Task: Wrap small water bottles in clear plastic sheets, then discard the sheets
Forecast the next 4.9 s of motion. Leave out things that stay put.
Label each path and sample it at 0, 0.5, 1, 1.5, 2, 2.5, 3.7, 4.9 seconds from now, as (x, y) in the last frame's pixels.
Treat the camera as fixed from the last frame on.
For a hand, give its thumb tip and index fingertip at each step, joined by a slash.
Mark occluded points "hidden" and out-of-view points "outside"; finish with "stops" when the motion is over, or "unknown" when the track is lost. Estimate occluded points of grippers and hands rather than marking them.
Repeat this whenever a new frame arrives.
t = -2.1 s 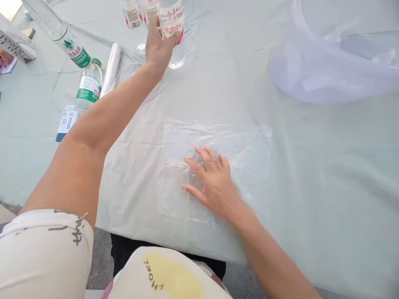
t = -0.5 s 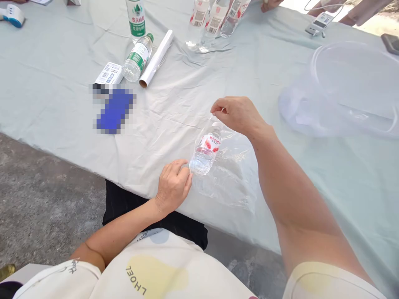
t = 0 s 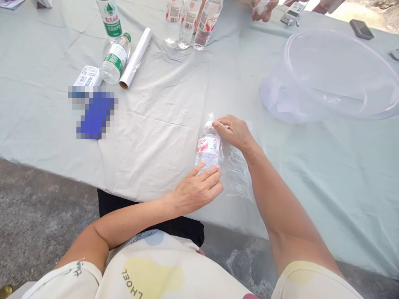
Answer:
small red-label water bottle: (209, 151) (225, 152) (252, 163) (262, 166) (236, 132) (190, 128) (243, 49) (243, 49)
clear plastic sheet: (221, 158) (230, 151) (251, 161) (262, 170) (238, 131) (190, 128) (243, 49) (243, 49)
left hand: (213, 185)/(214, 188) (248, 208)/(256, 188) (272, 254)/(264, 241) (231, 179)/(229, 183) (206, 127)/(214, 137) (162, 116)/(158, 123) (176, 127)/(179, 120) (188, 126)/(184, 133)
right hand: (213, 122)/(213, 131) (239, 123)/(239, 113) (252, 136)/(254, 140) (257, 142)/(268, 143) (269, 106)/(277, 106) (207, 105)/(202, 121) (299, 63)/(318, 52) (209, 132)/(199, 134)

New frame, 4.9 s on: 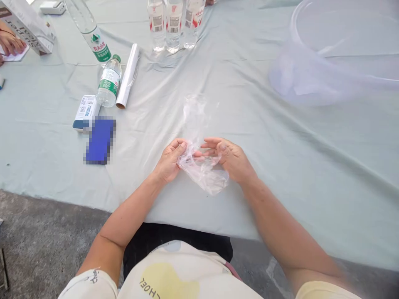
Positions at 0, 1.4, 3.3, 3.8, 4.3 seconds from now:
small red-label water bottle: (193, 20) (193, 20) (197, 17) (205, 129) (193, 144)
clear plastic sheet: (201, 158) (211, 146) (207, 142) (214, 146) (220, 147)
left hand: (190, 142)/(188, 147) (184, 160)/(186, 143) (199, 156)/(185, 122) (189, 143)/(184, 120) (167, 135)/(167, 142)
right hand: (215, 144)/(204, 145) (236, 139)/(230, 140) (185, 28)/(189, 21) (205, 124)/(203, 128) (184, 142)/(201, 133)

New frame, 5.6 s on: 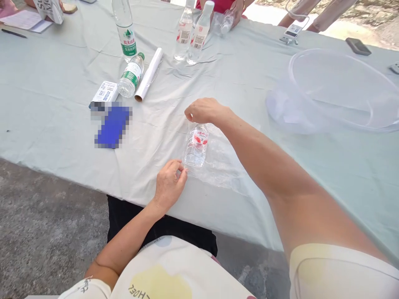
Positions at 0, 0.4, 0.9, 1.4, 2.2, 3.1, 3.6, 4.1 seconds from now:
small red-label water bottle: (198, 143) (212, 148) (222, 149) (242, 155) (268, 151) (245, 133) (214, 121) (242, 63)
clear plastic sheet: (215, 158) (226, 158) (236, 149) (254, 153) (277, 152) (251, 133) (211, 116) (237, 59)
left hand: (184, 169)/(184, 174) (214, 180)/(214, 186) (244, 194)/(239, 186) (273, 232)/(271, 223) (282, 199)/(299, 191) (220, 129)/(229, 137) (193, 123)/(198, 121) (196, 118)/(198, 117)
right hand: (188, 121)/(192, 122) (222, 129)/(215, 130) (224, 129)/(219, 129) (249, 135)/(244, 136) (247, 127)/(248, 123) (280, 95)/(269, 101) (236, 93)/(234, 86) (262, 27)/(255, 30)

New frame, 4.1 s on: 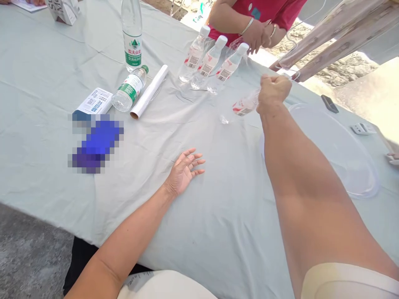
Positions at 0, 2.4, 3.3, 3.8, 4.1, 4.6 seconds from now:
small red-label water bottle: (246, 105) (268, 104) (268, 104) (268, 104) hidden hidden
clear plastic sheet: (246, 105) (270, 102) (270, 102) (270, 102) hidden hidden
clear plastic sheet: hidden hidden (329, 154) (328, 165) (219, 199) (210, 186)
left hand: (194, 155)/(195, 150) (199, 163)/(199, 159) (199, 163)/(200, 160) (197, 159)/(204, 160) (214, 181)/(207, 167) (199, 159)/(195, 160)
right hand: (269, 74)/(261, 74) (303, 158)/(314, 159) (363, 139)/(342, 137) (326, 148)/(300, 136) (210, 218)/(196, 201) (197, 215)/(196, 210)

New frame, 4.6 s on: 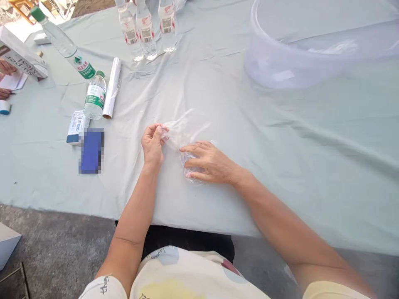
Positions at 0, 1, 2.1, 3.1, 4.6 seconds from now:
clear plastic sheet: (186, 143) (179, 152) (203, 170) (214, 158) (186, 160)
left hand: (163, 125)/(162, 127) (132, 131)/(118, 120) (149, 136)/(150, 133) (177, 175)/(172, 139) (180, 176)/(170, 137)
right hand: (186, 173)/(186, 170) (208, 142)/(201, 133) (218, 124)/(218, 126) (260, 117)/(260, 112) unknown

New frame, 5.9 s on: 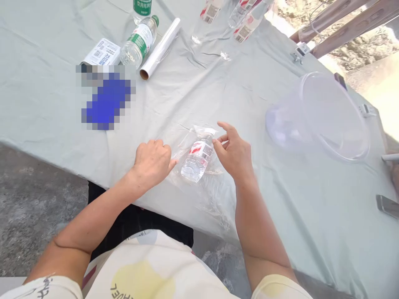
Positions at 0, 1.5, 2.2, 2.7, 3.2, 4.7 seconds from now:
small red-label water bottle: (198, 158) (198, 158) (205, 166) (214, 178) (225, 192) (296, 75)
clear plastic sheet: (212, 179) (248, 175) (248, 186) (236, 191) (254, 216) (298, 66)
left hand: (175, 159)/(162, 161) (216, 201)/(217, 205) (221, 241)/(235, 232) (199, 256)/(204, 243) (239, 231)/(242, 197) (192, 137)/(197, 126)
right hand: (216, 142)/(214, 129) (269, 131)/(258, 124) (252, 155)/(241, 156) (262, 173)/(258, 164) (272, 176)/(254, 166) (366, 50)/(391, 30)

